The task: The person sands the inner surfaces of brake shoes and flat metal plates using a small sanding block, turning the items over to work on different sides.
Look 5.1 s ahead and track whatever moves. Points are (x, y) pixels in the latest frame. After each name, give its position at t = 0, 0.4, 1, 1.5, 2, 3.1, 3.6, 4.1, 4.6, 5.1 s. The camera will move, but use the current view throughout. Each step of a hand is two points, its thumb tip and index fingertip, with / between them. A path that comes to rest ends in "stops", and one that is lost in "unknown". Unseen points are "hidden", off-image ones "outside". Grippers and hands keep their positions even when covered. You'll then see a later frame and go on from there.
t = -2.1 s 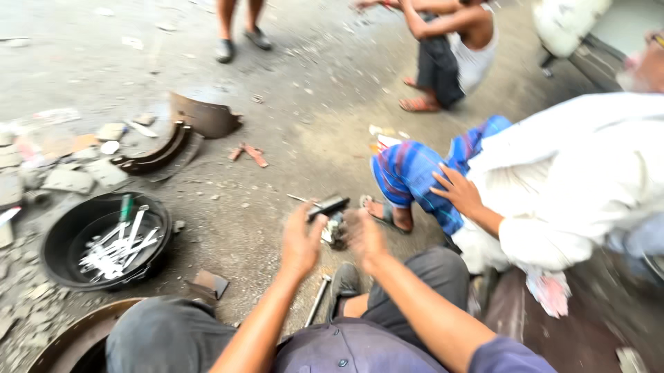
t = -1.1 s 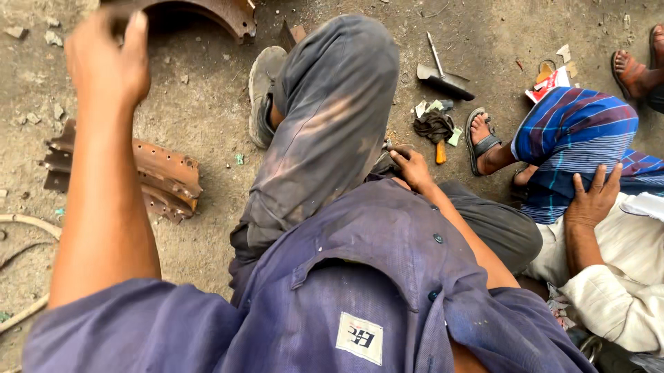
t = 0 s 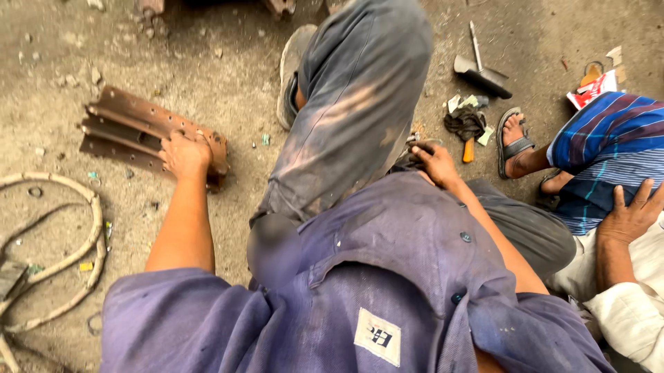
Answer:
rusty curved brake shoe: (213, 5) (213, 5) outside outside outside (493, 105) (502, 109) (483, 86) (442, 70) (513, 74)
left hand: (205, 135)/(184, 136) (239, 28)/(233, 48) outside/(218, 2) outside outside (352, 78)/(345, 91) (375, 84)/(355, 73) (366, 93)/(363, 95) (319, 67)/(311, 59) (332, 66)/(315, 57)
right hand: (415, 153)/(410, 148) (417, 168)/(415, 160) (391, 189)/(389, 188) (395, 169)/(391, 167) (434, 122)/(420, 118) (388, 121)/(384, 130) (407, 119)/(396, 122) (409, 125)/(405, 126) (416, 125)/(409, 137) (413, 119)/(403, 121)

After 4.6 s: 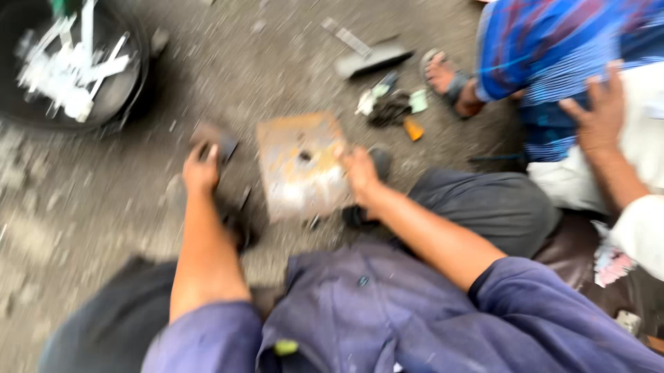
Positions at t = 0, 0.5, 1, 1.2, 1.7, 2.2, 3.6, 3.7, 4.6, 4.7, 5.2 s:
rusty curved brake shoe: (303, 166) (302, 163) (295, 159) (296, 166) (271, 160) (302, 151) (313, 164) (315, 165) (300, 139) (299, 129) (300, 128)
folded piece of sandpaper: (214, 140) (222, 133) (295, 110) (305, 124) (346, 123) (332, 124) (345, 149) (349, 151) (329, 164) (329, 153) (328, 143)
left hand: (216, 149)/(204, 143) (225, 140)/(206, 140) (297, 160)/(266, 123) (317, 175)/(295, 139) (334, 173)/(321, 140) (331, 172)/(308, 139) (335, 156)/(327, 137) (333, 152)/(326, 134) (262, 124)/(267, 125) (262, 131)/(269, 130) (320, 183)/(282, 146)
right hand: (338, 150)/(342, 154) (331, 145)/(326, 147) (307, 144)/(305, 146) (306, 146)/(310, 139) (308, 144)/(316, 138) (326, 140)/(325, 140) (340, 163)/(343, 144) (340, 174)/(342, 143) (323, 179)/(334, 161) (324, 168)/(328, 130) (324, 150)/(321, 119)

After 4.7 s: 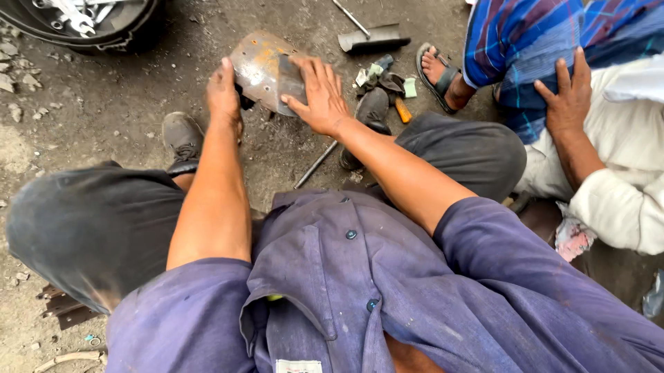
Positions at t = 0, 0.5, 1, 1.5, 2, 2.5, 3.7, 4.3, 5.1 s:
rusty curved brake shoe: (267, 70) (266, 59) (273, 68) (292, 71) (283, 71) (289, 80) (282, 73) stops
folded piece of sandpaper: (293, 81) (292, 75) (267, 70) (262, 46) (252, 39) (333, 54) (296, 56) (295, 62) (324, 57)
left hand: (227, 62)/(236, 70) (283, 122)/(246, 79) (265, 103)/(229, 69) (272, 110)/(257, 72) (264, 112)/(239, 59) (267, 112)/(250, 63) (279, 104)/(259, 60) stops
right hand: (287, 101)/(294, 63) (289, 85)/(288, 54) (266, 108)/(255, 72) (260, 84)/(253, 50) (255, 75)/(250, 35) (342, 44)/(340, 46) (288, 80)/(301, 56) (320, 82)/(299, 44) (336, 63)/(337, 18)

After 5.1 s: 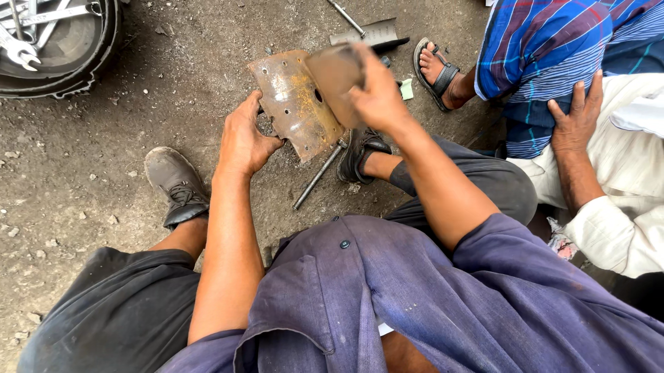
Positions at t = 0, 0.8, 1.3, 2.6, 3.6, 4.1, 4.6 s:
rusty curved brake shoe: (298, 104) (300, 105) (286, 108) (301, 113) (304, 100) (296, 108) (275, 104)
folded piece of sandpaper: (337, 81) (325, 105) (314, 121) hidden hidden hidden hidden
left hand: (287, 138)/(268, 92) (290, 144)/(269, 94) (280, 150)/(250, 101) (291, 139)/(271, 95) (296, 137)/(274, 92) (277, 130)/(263, 104) (274, 140)/(245, 95)
right hand: (350, 87)/(353, 38) (338, 89)/(338, 86) (296, 145)/(312, 125) (289, 59)/(287, 22) (298, 39)/(286, 16) (289, 130)/(263, 91) (290, 171)/(273, 142)

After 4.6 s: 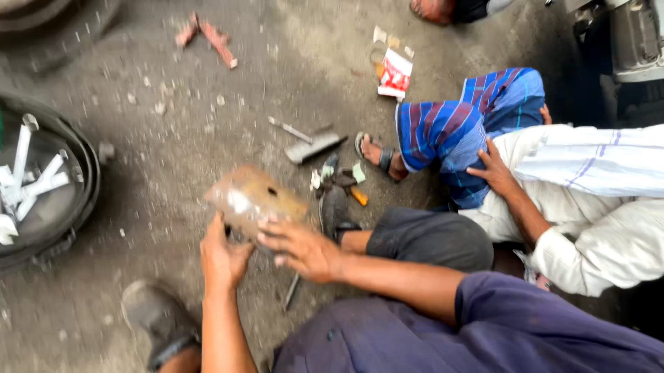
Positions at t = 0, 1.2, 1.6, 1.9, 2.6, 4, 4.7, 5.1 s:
rusty curved brake shoe: (254, 205) (264, 201) (231, 214) (220, 217) (196, 237) (219, 234) (199, 234) (194, 237)
folded piece of sandpaper: hidden (267, 200) hidden hidden hidden hidden (242, 188) (242, 201)
left hand: (256, 236)/(227, 203) (254, 208)/(245, 196) (192, 203)/(189, 213) (171, 212)/(162, 215) (142, 228)/(122, 238) (147, 228)/(134, 236) (120, 236)/(120, 240) (116, 241)/(106, 249)
right hand: (276, 263)/(257, 239) (264, 195)/(252, 176) (255, 202)/(249, 178) (269, 213)/(263, 193) (238, 192)/(236, 173) (268, 193)/(263, 172) (246, 214)/(234, 187) (241, 223)/(234, 190)

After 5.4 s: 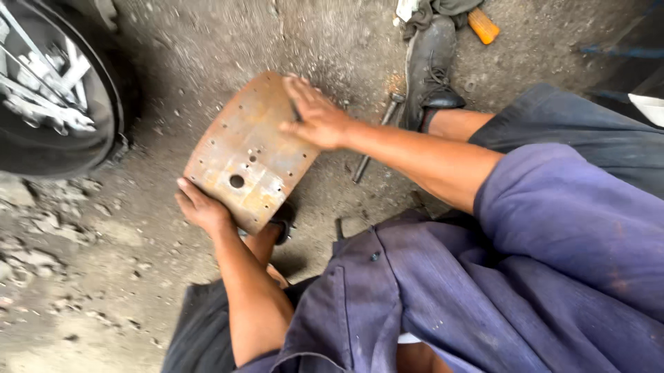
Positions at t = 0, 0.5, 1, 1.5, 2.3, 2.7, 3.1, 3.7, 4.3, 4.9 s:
rusty curved brake shoe: (252, 152) (259, 148) (248, 147) (255, 145) (254, 142) (261, 148) (263, 140) (263, 134) (265, 128) (251, 103)
folded piece of sandpaper: (298, 109) (293, 127) (270, 136) (273, 137) (280, 140) (272, 143) (258, 133) (236, 119) (323, 51) (354, 52)
left hand: (180, 180)/(178, 188) (186, 180)/(199, 181) (179, 179)/(195, 181) (185, 175)/(201, 180) (186, 170)/(202, 180) (191, 169)/(206, 180) (192, 160)/(201, 171) (184, 143)/(193, 156) (195, 108)/(182, 124) (208, 104)/(191, 88)
right hand: (277, 124)/(285, 73) (289, 170)/(283, 112) (273, 185)/(259, 128) (298, 125)/(299, 81) (292, 186)/(277, 124) (290, 179)/(269, 123) (267, 167)/(245, 111) (259, 189)/(223, 126) (315, 63)/(304, 27) (374, 47)/(363, 14)

